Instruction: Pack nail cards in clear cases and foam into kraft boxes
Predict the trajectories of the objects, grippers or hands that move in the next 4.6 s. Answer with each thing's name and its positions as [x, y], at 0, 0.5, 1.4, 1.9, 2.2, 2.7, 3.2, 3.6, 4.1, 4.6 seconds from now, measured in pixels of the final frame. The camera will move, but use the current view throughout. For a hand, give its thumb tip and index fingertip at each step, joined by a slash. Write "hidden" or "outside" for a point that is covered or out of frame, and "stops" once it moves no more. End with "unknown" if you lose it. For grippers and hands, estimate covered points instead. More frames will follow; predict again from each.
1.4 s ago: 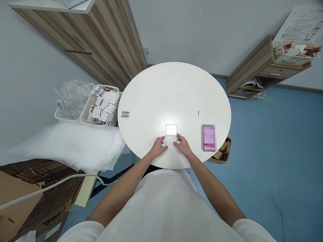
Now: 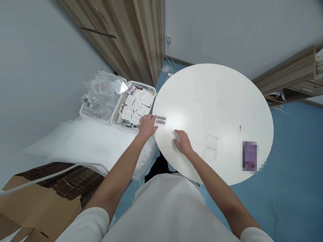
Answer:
clear plastic hinged case: [211, 149] [211, 149] [211, 149] [211, 149] [211, 149] [211, 149] [211, 149] [213, 148] [211, 149] [213, 158]
white card of purple nails: [161, 120] [162, 120] [169, 126] [201, 148] [215, 158] [211, 155] [210, 154] [211, 154] [209, 155] [212, 163]
left hand: [157, 127]/[157, 117] [158, 124]/[160, 117] [165, 130]/[168, 118] [197, 154]/[201, 141] [210, 164]/[213, 151] [207, 161]/[209, 149] [204, 160]/[207, 148] [206, 161]/[206, 147] [205, 160]/[204, 153] [208, 164]/[204, 159]
right hand: [176, 140]/[175, 131] [163, 125]/[166, 116] [171, 132]/[175, 119] [202, 156]/[207, 142] [215, 166]/[219, 152] [214, 162]/[216, 150] [212, 162]/[214, 150] [212, 163]/[216, 150] [214, 161]/[214, 150] [217, 169]/[217, 158]

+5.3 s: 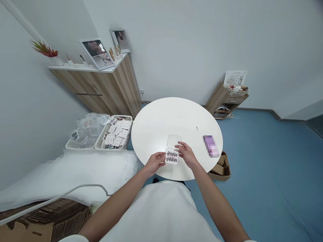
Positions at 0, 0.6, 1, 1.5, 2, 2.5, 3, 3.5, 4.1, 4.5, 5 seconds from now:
clear plastic hinged case: [173, 151] [168, 154] [169, 155] [173, 152] [176, 153] [166, 150] [145, 143] [139, 137] stops
white card of purple nails: [172, 157] [168, 156] [169, 155] [173, 154] [176, 154] [166, 150] [145, 143] [139, 137] stops
left hand: [166, 158]/[166, 155] [160, 153]/[162, 154] [164, 157]/[163, 154] [170, 156]/[168, 152] [174, 158]/[170, 153] [167, 160]/[163, 144] [144, 148]/[143, 138] [139, 141]/[136, 134] [138, 140]/[134, 133] [138, 144]/[132, 136] [135, 165]/[134, 162]
right hand: [179, 147]/[178, 144] [176, 152]/[175, 149] [177, 154]/[176, 147] [181, 155]/[179, 149] [182, 155]/[180, 151] [171, 152]/[171, 149] [149, 149]/[150, 138] [142, 142]/[144, 132] [142, 141]/[144, 129] [143, 144]/[146, 132] [151, 158]/[150, 152]

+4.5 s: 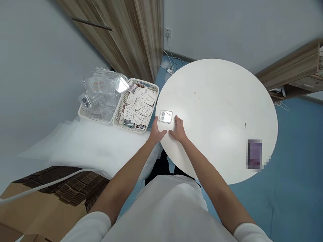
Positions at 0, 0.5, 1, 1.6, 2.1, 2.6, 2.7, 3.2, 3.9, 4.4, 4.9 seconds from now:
white foam sheet: hidden hidden hidden [132, 140] [132, 140] [128, 141] [127, 142] [126, 146] [122, 150] [145, 147] [200, 157]
left hand: [166, 131]/[158, 117] [164, 164]/[161, 156] [136, 192]/[135, 183] [126, 191]/[123, 181] [128, 159]/[123, 152] [127, 161]/[123, 153] [124, 159]/[120, 152] [118, 158]/[121, 160] [116, 168]/[117, 164] [133, 169]/[124, 161] [187, 162]/[184, 154]
right hand: [170, 132]/[176, 116] [184, 161]/[182, 151] [161, 174]/[157, 166] [129, 178]/[128, 168] [119, 150]/[116, 137] [121, 145]/[120, 144] [120, 148]/[119, 148] [123, 155]/[121, 155] [111, 163]/[115, 160] [150, 171]/[151, 160] [230, 171]/[233, 162]

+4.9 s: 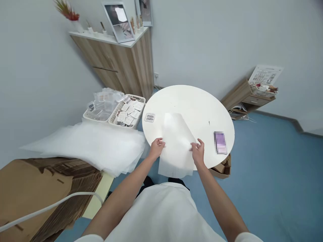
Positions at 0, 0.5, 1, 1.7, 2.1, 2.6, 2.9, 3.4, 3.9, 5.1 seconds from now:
clear plastic hinged case: [150, 118] [150, 118] [150, 118] [150, 118] [150, 118] [150, 116] [149, 114] [172, 122] [194, 140] [195, 147]
white card of purple nails: [150, 118] [150, 118] [150, 118] [150, 118] [150, 118] [149, 116] [156, 118] [172, 122] [194, 140] [195, 147]
white foam sheet: [177, 145] [187, 140] [188, 139] [189, 137] stops
left hand: [164, 144]/[162, 139] [177, 140]/[176, 138] [182, 148]/[182, 141] [183, 149]/[183, 142] [168, 138]/[167, 133] [148, 120]/[144, 117] [149, 121]/[147, 119] [166, 131]/[164, 126] [181, 152]/[184, 142] [181, 159]/[181, 155]
right hand: [194, 144]/[197, 140] [201, 145]/[204, 139] [194, 155]/[194, 147] [196, 150]/[194, 144] [181, 145]/[178, 141] [152, 122]/[155, 119] [152, 121]/[154, 118] [174, 133]/[174, 129] [195, 150]/[190, 146] [194, 160]/[190, 160]

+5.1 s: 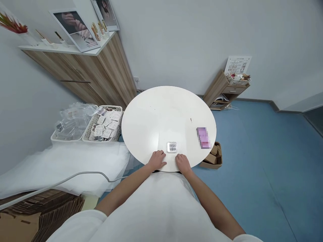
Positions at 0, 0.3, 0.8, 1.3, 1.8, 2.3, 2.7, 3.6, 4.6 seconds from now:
clear plastic hinged case: [172, 147] [172, 147] [172, 147] [172, 147] [170, 154] [168, 153] hidden hidden hidden
white card of purple nails: [172, 147] [172, 147] [172, 147] [172, 147] [170, 154] hidden hidden hidden hidden
white foam sheet: [173, 141] [173, 141] [173, 144] [173, 142] [172, 142] [171, 142] [172, 145] [169, 145] [171, 150]
left hand: [166, 164]/[166, 159] [166, 163]/[165, 160] [162, 162]/[164, 164] [163, 155]/[164, 157] [163, 156]/[169, 150] [167, 161]/[170, 156] [166, 164]/[168, 159] [165, 150]/[167, 148] unknown
right hand: [179, 161]/[176, 161] [177, 161]/[175, 161] [175, 169]/[176, 164] [178, 158]/[179, 163] [178, 156]/[178, 154] [172, 162]/[170, 156] [171, 165]/[170, 160] [175, 148]/[175, 149] [171, 163]/[170, 157]

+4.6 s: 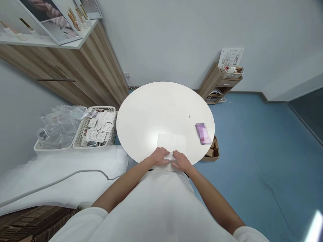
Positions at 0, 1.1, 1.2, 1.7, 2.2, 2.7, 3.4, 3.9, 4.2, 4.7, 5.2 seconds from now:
white foam sheet: [171, 149] [171, 144] [172, 144] [172, 138] [170, 137] [166, 135] [160, 143] [163, 141] stops
right hand: [173, 162]/[172, 156] [177, 146]/[176, 143] [181, 148]/[181, 142] [184, 146]/[190, 143] [176, 136]/[176, 133] [172, 139]/[169, 135] [167, 149]/[166, 141] [166, 150]/[165, 143] [165, 150]/[165, 143] [165, 151]/[165, 143] [167, 152]/[163, 145]

